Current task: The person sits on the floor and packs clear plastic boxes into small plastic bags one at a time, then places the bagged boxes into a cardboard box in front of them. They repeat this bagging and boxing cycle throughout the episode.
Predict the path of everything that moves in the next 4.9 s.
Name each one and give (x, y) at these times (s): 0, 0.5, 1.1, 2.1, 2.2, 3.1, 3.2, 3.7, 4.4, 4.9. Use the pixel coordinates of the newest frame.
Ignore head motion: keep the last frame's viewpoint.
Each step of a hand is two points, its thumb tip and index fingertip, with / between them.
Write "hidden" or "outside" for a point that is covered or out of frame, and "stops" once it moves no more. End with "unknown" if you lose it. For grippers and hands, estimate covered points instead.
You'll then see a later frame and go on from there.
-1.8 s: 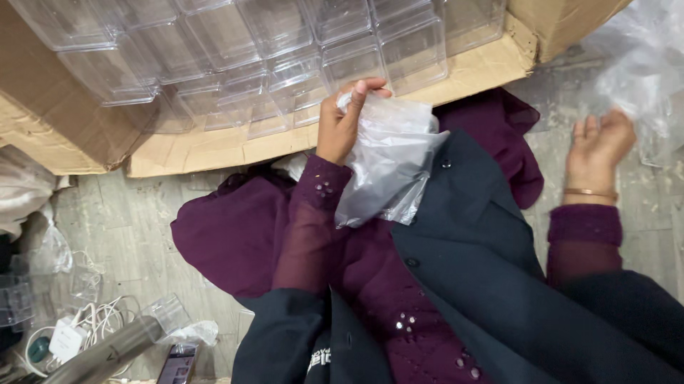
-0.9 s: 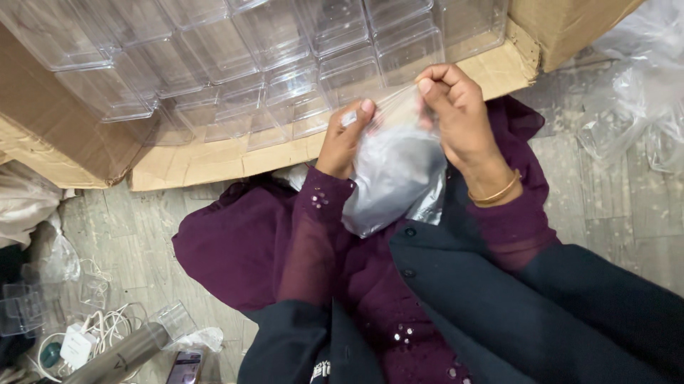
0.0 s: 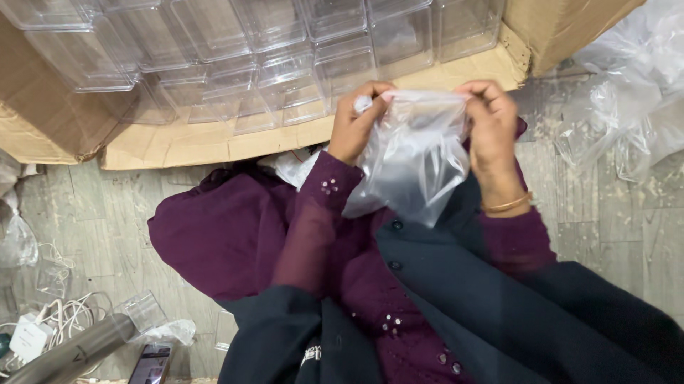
bunch of small clear plastic bags: (369, 181) (367, 194) (336, 175) (310, 183) (319, 178) (341, 190) (330, 183) (339, 169) (355, 196) (359, 179)
clear plastic box: (419, 149) (418, 179) (641, 92) (629, 109) (629, 109) (629, 109) (629, 109) (629, 109) (629, 109) hidden
small clear plastic bag: (419, 155) (414, 169) (637, 97) (621, 115) (621, 115) (621, 115) (621, 115) (621, 115) (621, 115) hidden
clear plastic box: (347, 66) (347, 66) (347, 66) (347, 66) (347, 66) (347, 66) (347, 66) (349, 77) (399, 170) (565, 111)
small clear plastic bag: hidden hidden hidden hidden hidden (346, 153) (351, 140) (352, 104) (396, 164) (559, 111)
left hand: (386, 96)/(394, 93) (419, 102)/(410, 101) (321, 98)/(331, 97) (261, 103)/(293, 107) (273, 98)/(306, 103) (307, 109)/(313, 115) (306, 100)/(305, 108) (320, 87)/(315, 53) (375, 107)/(371, 99) (356, 102)/(363, 105)
right hand: (463, 95)/(461, 88) (448, 142)/(424, 141) (674, 114)/(660, 102) (380, 107)/(373, 96) (354, 121)/(347, 101) (370, 98)/(366, 114) (397, 83)/(391, 99) (391, 52)/(373, 30) (429, 128)/(407, 126) (601, 113)/(595, 109)

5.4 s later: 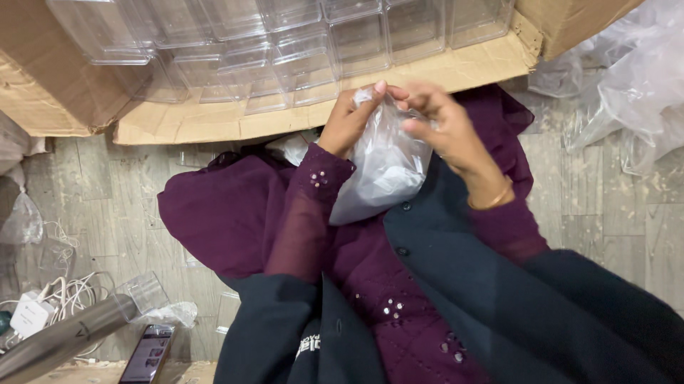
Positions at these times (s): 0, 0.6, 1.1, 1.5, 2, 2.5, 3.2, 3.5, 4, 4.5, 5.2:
bunch of small clear plastic bags: (383, 165) (373, 162) (361, 163) (343, 172) (326, 161) (361, 176) (386, 158) (393, 157) (374, 162) (303, 170) (342, 182)
clear plastic box: (305, 66) (305, 66) (305, 66) (305, 66) (305, 66) (406, 134) (624, 62) hidden hidden hidden hidden
small clear plastic bag: hidden hidden (361, 131) (343, 134) (339, 112) (409, 145) (623, 62) hidden hidden hidden hidden
small clear plastic bag: hidden hidden hidden hidden hidden hidden hidden hidden (384, 128) (296, 125) (400, 173)
left hand: (382, 87)/(401, 97) (365, 91)/(361, 78) (346, 91)/(351, 86) (293, 95)/(302, 103) (296, 87)/(290, 63) (376, 93)/(372, 88) (395, 79)/(405, 91) (384, 71)/(411, 86) (381, 91)/(387, 89) (254, 95)/(245, 92) (357, 112)/(366, 105)
right hand: (417, 118)/(421, 91) (405, 77)/(395, 74) (374, 91)/(372, 84) (385, 77)/(385, 96) (364, 69)/(345, 45) (431, 96)/(415, 100) (650, 78)/(640, 66) (481, 90)/(498, 63) (413, 94)/(406, 91) (315, 61)/(304, 54) (429, 103)/(425, 100)

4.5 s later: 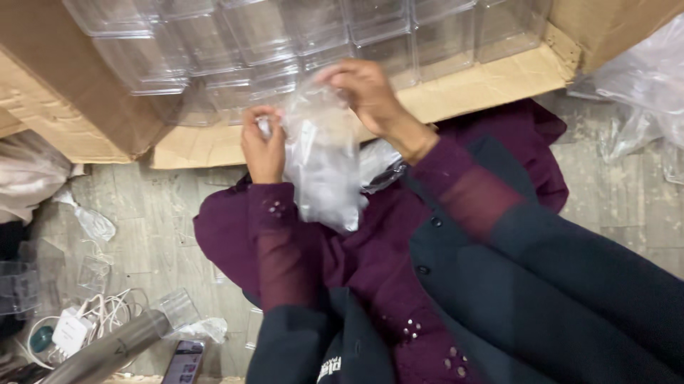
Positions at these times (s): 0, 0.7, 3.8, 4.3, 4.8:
bunch of small clear plastic bags: (329, 187) (371, 200) (280, 180) (165, 79) (215, 128)
small clear plastic bag: (323, 144) (430, 189) hidden hidden hidden
clear plastic box: hidden hidden (290, 34) (317, 35) (317, 35)
left hand: (281, 115)/(272, 113) (385, 130)/(394, 123) (234, 111)/(241, 113) outside unknown
right hand: (342, 81)/(331, 75) (458, 118)/(455, 115) (351, 4)/outside (456, 76)/(484, 44) (446, 85)/(467, 56)

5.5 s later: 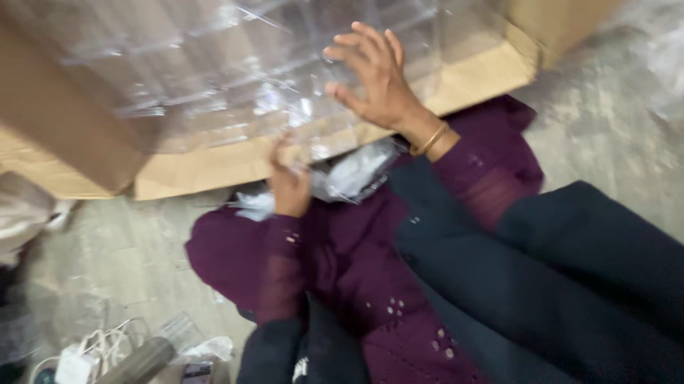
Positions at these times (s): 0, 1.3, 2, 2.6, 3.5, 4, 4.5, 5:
bunch of small clear plastic bags: (262, 203) hidden (229, 190) (314, 200) (355, 250) (359, 252) stops
clear plastic box: (294, 101) (267, 60) (324, 103) (318, 158) (350, 189) (354, 191) stops
right hand: (326, 96)/(326, 51) (301, 83)/(294, 40) (353, 57)/(343, 50) (359, 210)/(345, 114) (371, 237)/(348, 154) (375, 236)/(355, 158) stops

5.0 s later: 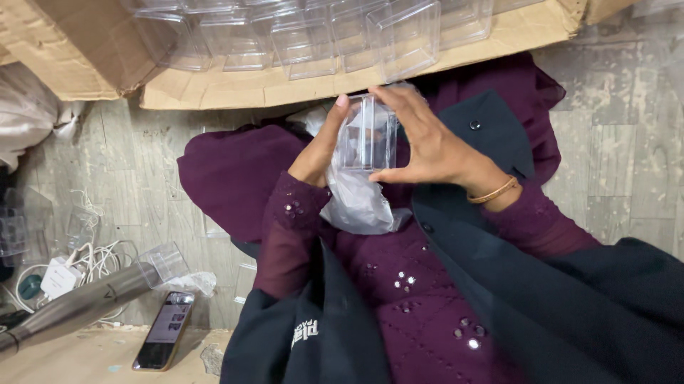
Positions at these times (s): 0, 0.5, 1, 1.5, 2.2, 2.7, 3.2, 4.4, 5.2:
bunch of small clear plastic bags: (358, 197) (334, 167) (371, 150) (382, 141) (370, 141) (384, 147) (390, 172) (389, 146) (371, 160)
clear plastic box: (367, 132) (335, 37) (357, 29) stops
clear plastic box: (404, 38) (404, 38) (404, 38) (404, 38) (425, 28) (450, 101) (446, 158) hidden hidden
small clear plastic bag: hidden hidden hidden (390, 114) (423, 71) (447, 114) (437, 145) hidden hidden
small clear plastic bag: hidden hidden hidden hidden hidden hidden hidden (399, 118) (370, 118)
left hand: (340, 98)/(373, 104) (270, 94)/(295, 94) (318, 62)/(355, 66) (352, 62)/(377, 72) (382, 39)/(374, 31) (405, 61)/(413, 54) (436, 35)/(432, 33) (383, 88)/(388, 68) (325, 74)/(335, 88)
right hand: (374, 181)/(372, 88) (342, 81)/(308, 28) (375, 107)/(371, 73) (397, 91)/(395, 66) (470, 4)/outside (490, 51)/(489, 43) (465, 101)/(433, 101) (414, 97)/(412, 88) (414, 73)/(404, 95)

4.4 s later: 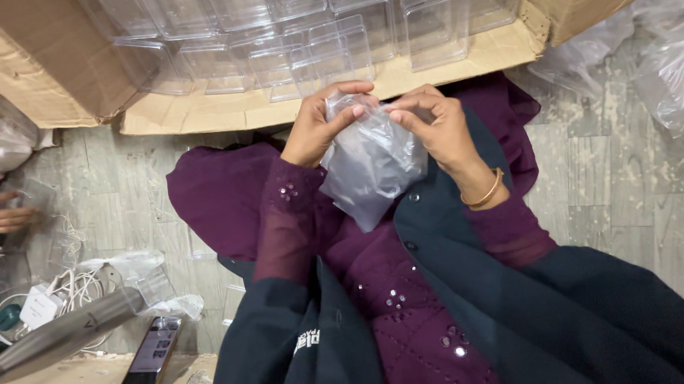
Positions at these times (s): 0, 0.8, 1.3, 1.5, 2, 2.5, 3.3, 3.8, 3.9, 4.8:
bunch of small clear plastic bags: (371, 165) (355, 179) (342, 151) (356, 170) (377, 199) (409, 165) (400, 165) (372, 151) (373, 152) (376, 173)
clear plastic box: (337, 55) (337, 55) (335, 50) (362, 134) (390, 177) (624, 50) (625, 40) stops
small clear plastic bag: (379, 139) (351, 139) (337, 106) (363, 134) (389, 161) (611, 55) (614, 45) stops
clear plastic box: (436, 32) (436, 32) (436, 32) (436, 32) (436, 32) (436, 32) (436, 32) (436, 32) (438, 36) (435, 80)
small clear plastic bag: hidden hidden hidden hidden hidden hidden (414, 136) (439, 87) (445, 70) (417, 75)
left hand: (362, 109)/(367, 90) (306, 96)/(316, 109) (291, 70)/(288, 64) (326, 94)/(331, 88) (390, 70)/(390, 76) (406, 80)/(422, 79) (399, 93)/(409, 98) (395, 45)/(389, 27) (391, 36)/(391, 9) (399, 85)/(397, 77)
right hand: (393, 117)/(391, 108) (393, 94)/(384, 115) (364, 49)/(346, 35) (401, 75)/(394, 65) (412, 130)/(395, 130) (665, 63)/(653, 50) (445, 98)/(440, 100) (475, 19)/(464, 10) (476, 7)/outside (476, 60)/(464, 56)

